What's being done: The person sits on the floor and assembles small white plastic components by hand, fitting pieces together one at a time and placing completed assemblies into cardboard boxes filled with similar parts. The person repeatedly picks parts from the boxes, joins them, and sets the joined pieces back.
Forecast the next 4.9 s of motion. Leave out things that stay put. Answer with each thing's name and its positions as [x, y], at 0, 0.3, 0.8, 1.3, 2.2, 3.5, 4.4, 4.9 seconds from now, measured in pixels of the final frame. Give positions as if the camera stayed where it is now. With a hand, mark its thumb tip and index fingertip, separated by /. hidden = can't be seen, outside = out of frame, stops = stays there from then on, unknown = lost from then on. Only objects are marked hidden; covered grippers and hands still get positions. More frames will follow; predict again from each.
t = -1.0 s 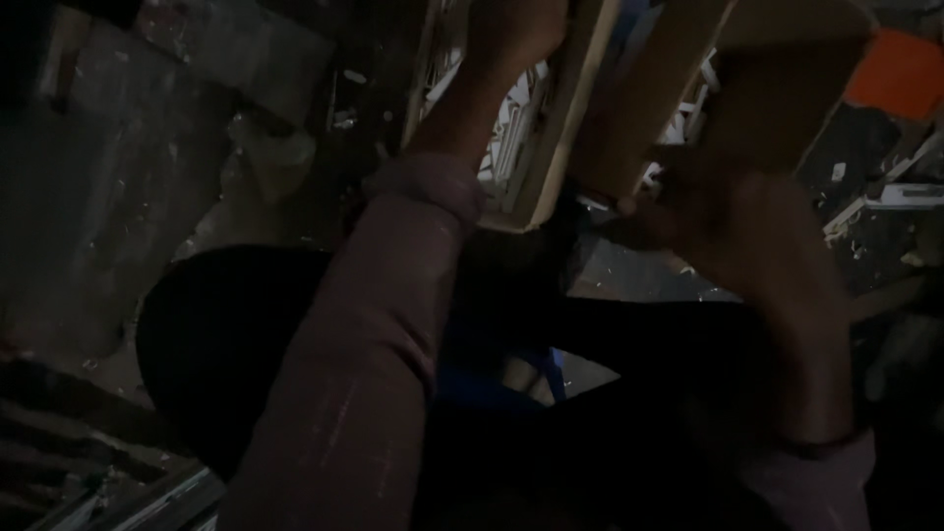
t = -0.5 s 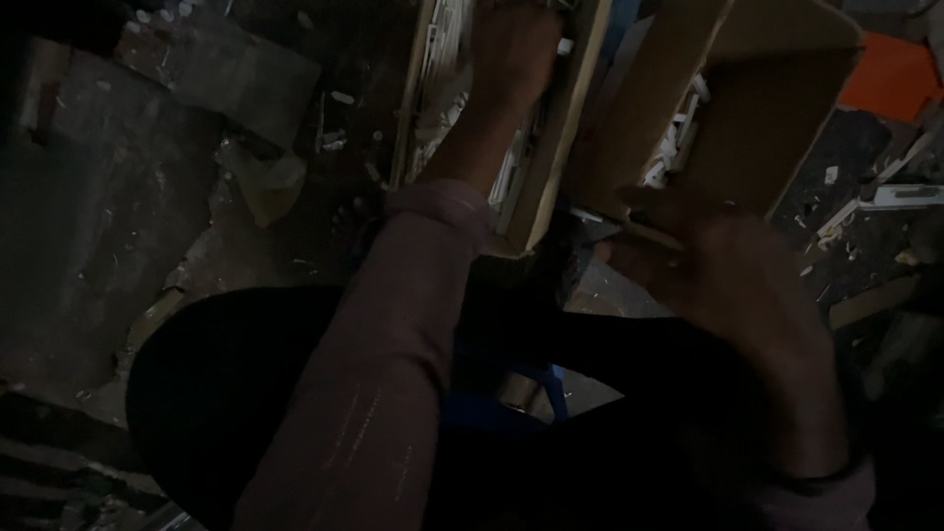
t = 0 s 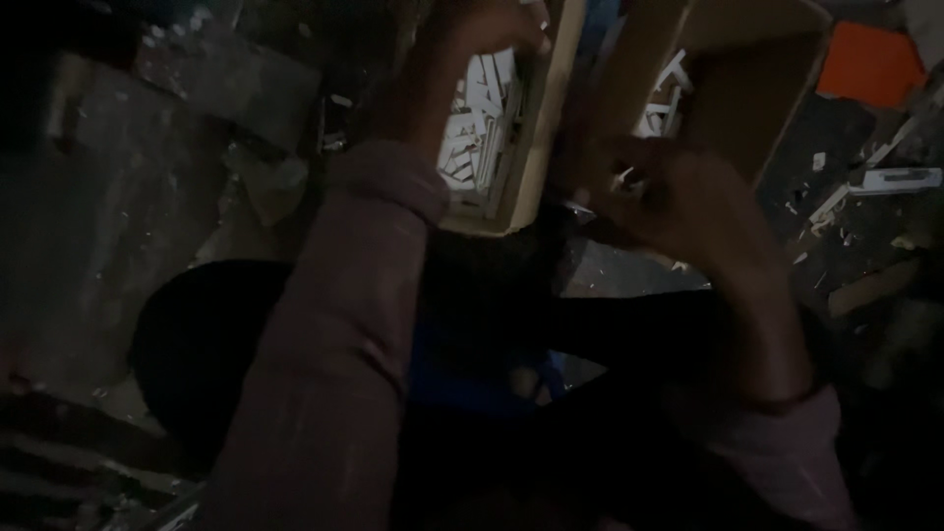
white plastic strip with pegs: hidden [561, 27] [578, 103] [587, 113] [588, 117] [605, 109] [653, 89] [622, 90]
plain white plastic strip: hidden hidden [462, 89] [551, 91] [573, 106] [598, 103] [648, 80] [616, 85]
right hand: [589, 195]/[605, 156] [604, 121]/[610, 79] [591, 116]/[580, 113] [598, 129]/[592, 109] [596, 128]/[587, 116] [623, 114]/[619, 96] [729, 77]/[698, 59] [760, 99]/[724, 121]

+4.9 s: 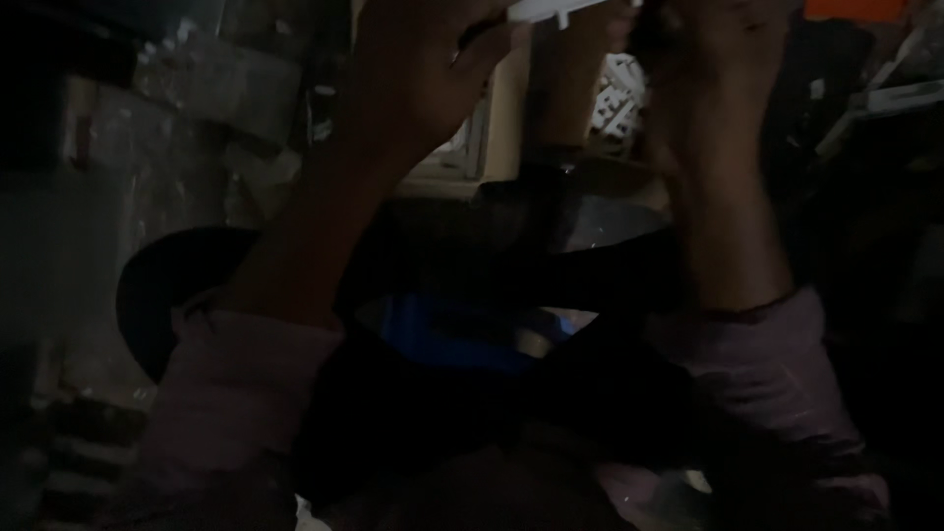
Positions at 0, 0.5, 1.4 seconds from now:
right hand: outside/[662, 23] [682, 49]/[690, 32] [599, 73]/[626, 43]

